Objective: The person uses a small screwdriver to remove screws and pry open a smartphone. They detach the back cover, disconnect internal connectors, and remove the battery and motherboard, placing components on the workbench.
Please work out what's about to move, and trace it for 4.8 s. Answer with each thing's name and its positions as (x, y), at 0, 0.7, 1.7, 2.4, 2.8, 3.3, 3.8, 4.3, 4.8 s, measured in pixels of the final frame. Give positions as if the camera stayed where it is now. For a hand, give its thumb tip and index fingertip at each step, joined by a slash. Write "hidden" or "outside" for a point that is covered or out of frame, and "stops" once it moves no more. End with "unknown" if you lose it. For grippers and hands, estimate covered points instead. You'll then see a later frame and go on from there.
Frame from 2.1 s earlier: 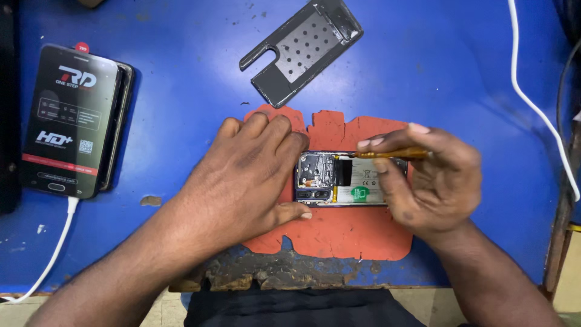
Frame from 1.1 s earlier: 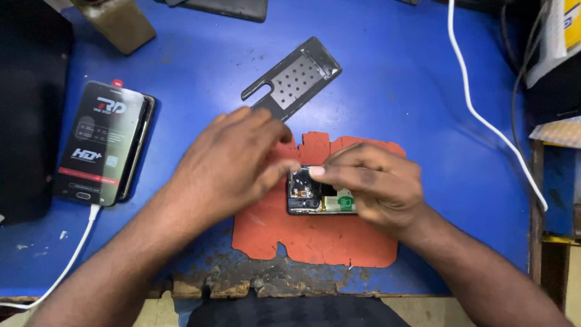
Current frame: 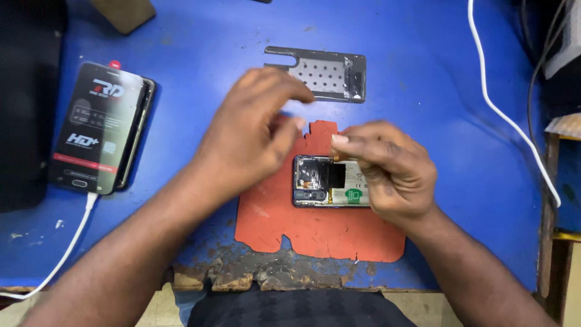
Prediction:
small orange screwdriver: (339, 155) (340, 156) (353, 155) (334, 174) (332, 180) (328, 187) (325, 193) (330, 187) (336, 180)
left hand: (291, 123)/(302, 102) (318, 169)/(328, 144) (321, 168)/(320, 152) (306, 133)/(304, 131) (305, 138)/(308, 133) (307, 147)/(306, 142) (302, 158)/(298, 152) (307, 168)/(305, 159) (302, 165)/(311, 160)
right hand: (354, 159)/(344, 148) (345, 159)/(332, 140) (363, 151)/(359, 128) (344, 174)/(335, 156) (343, 187)/(326, 190) (370, 199)/(332, 189) (368, 193)/(337, 184) (352, 187)/(325, 176) (363, 176)/(342, 163)

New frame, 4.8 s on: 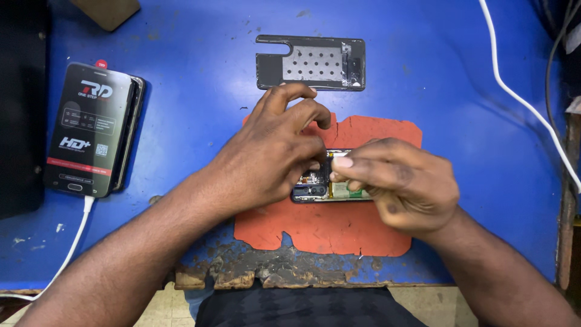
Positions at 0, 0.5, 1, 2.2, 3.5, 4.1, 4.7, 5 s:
small orange screwdriver: (340, 178) (366, 171) (336, 191) (333, 196) hidden (361, 169) (327, 195) (311, 206)
left hand: (305, 164)/(314, 157) (314, 168)/(315, 161) (305, 153)/(305, 148) (325, 148)/(307, 140) (318, 172)/(313, 156) (325, 182)/(322, 167) (306, 148)/(308, 145) (305, 147)/(311, 144)
right hand: (368, 173)/(345, 161) (373, 160)/(376, 140) (347, 186)/(335, 176) (357, 211)/(337, 205) (370, 197)/(333, 189) (376, 165)/(390, 152) (351, 195)/(321, 187) (315, 215)/(297, 225)

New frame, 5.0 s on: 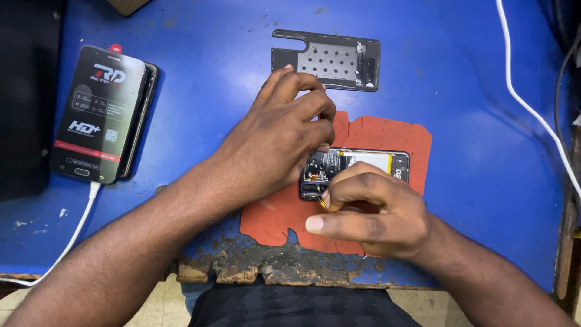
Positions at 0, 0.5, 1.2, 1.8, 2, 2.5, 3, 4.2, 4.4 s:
small orange screwdriver: (323, 204) (323, 202) hidden hidden hidden (342, 190) (369, 163) (306, 200) hidden
left hand: (316, 144)/(322, 141) (313, 142)/(320, 137) (312, 124)/(312, 119) (320, 153)/(311, 142) (325, 157)/(315, 141) (330, 160)/(318, 146) (332, 176)/(329, 162) (314, 154)/(319, 141) (314, 155)/(319, 142)
right hand: (325, 213)/(309, 222) (321, 225)/(314, 219) (339, 215)/(318, 217) (349, 205)/(316, 211) (345, 202)/(314, 209) (370, 191)/(350, 181) (396, 156)/(407, 146) (315, 201)/(292, 215) (334, 201)/(294, 204)

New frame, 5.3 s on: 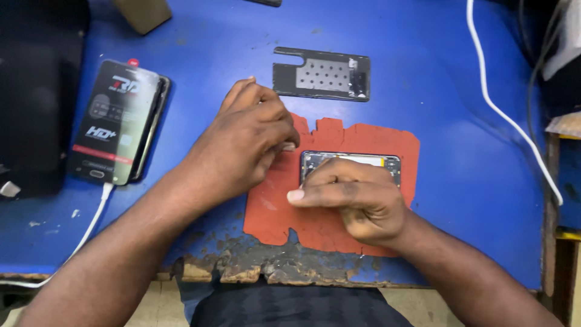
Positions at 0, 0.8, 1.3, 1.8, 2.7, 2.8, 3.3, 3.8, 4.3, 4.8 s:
small orange screwdriver: hidden (309, 181) (330, 176) (336, 172) (309, 182) (307, 189) hidden hidden hidden (315, 176)
left hand: (279, 147)/(286, 145) (286, 177)/(282, 163) (297, 190)/(299, 172) (273, 168)/(286, 166) (271, 163)/(284, 160) (274, 165)/(283, 161) (276, 161)/(287, 156) (277, 160)/(285, 161) (276, 162)/(285, 161) (285, 163)/(289, 159)
right hand: (339, 204)/(300, 198) (335, 196)/(303, 189) (341, 172)/(343, 161) (354, 167)/(351, 152) (328, 177)/(306, 172) (299, 212)/(295, 203) (338, 183)/(304, 183) (334, 180)/(303, 176) (325, 182)/(297, 175) (344, 179)/(319, 166)

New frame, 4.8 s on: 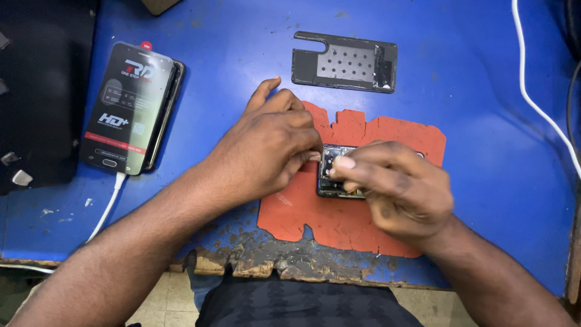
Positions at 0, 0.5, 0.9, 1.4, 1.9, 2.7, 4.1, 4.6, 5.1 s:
small orange screwdriver: (340, 173) (362, 164) (364, 141) (341, 152) (337, 147) (336, 144) (353, 146) (364, 152) (377, 138)
left hand: (307, 157)/(312, 153) (324, 176)/(322, 164) (312, 163)/(311, 153) (301, 159)/(314, 153) (294, 152)/(312, 148) (298, 151)/(312, 145) (312, 159)/(308, 150) (320, 169)/(316, 158) (308, 159)/(313, 155)
right hand: (368, 176)/(346, 163) (371, 157)/(387, 141) (360, 138)/(368, 113) (343, 156)/(343, 136) (345, 146)/(333, 130) (349, 144)/(335, 126) (360, 139)/(357, 116) (361, 146)/(380, 123) (366, 136)/(375, 107)

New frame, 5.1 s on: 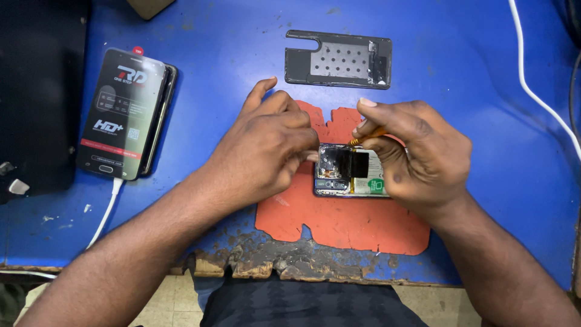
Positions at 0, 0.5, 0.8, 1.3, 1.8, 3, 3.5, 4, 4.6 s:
small orange screwdriver: (370, 135) (361, 140) (360, 143) (354, 147) hidden (353, 141) (360, 143) (387, 144) (358, 161)
left hand: (304, 158)/(308, 154) (296, 155)/(307, 153) (294, 156)/(307, 154) (294, 154)/(305, 152) (292, 150)/(302, 153) (293, 149)/(305, 150) (312, 154)/(309, 148) (331, 162)/(328, 154) (318, 153)/(314, 146)
right hand: (360, 134)/(366, 104) (358, 132)/(357, 115) (354, 137)/(359, 123) (381, 147)/(348, 135) (376, 142)/(351, 132) (363, 137)/(349, 110) (373, 137)/(363, 114) (388, 137)/(406, 115) (359, 156)/(355, 137)

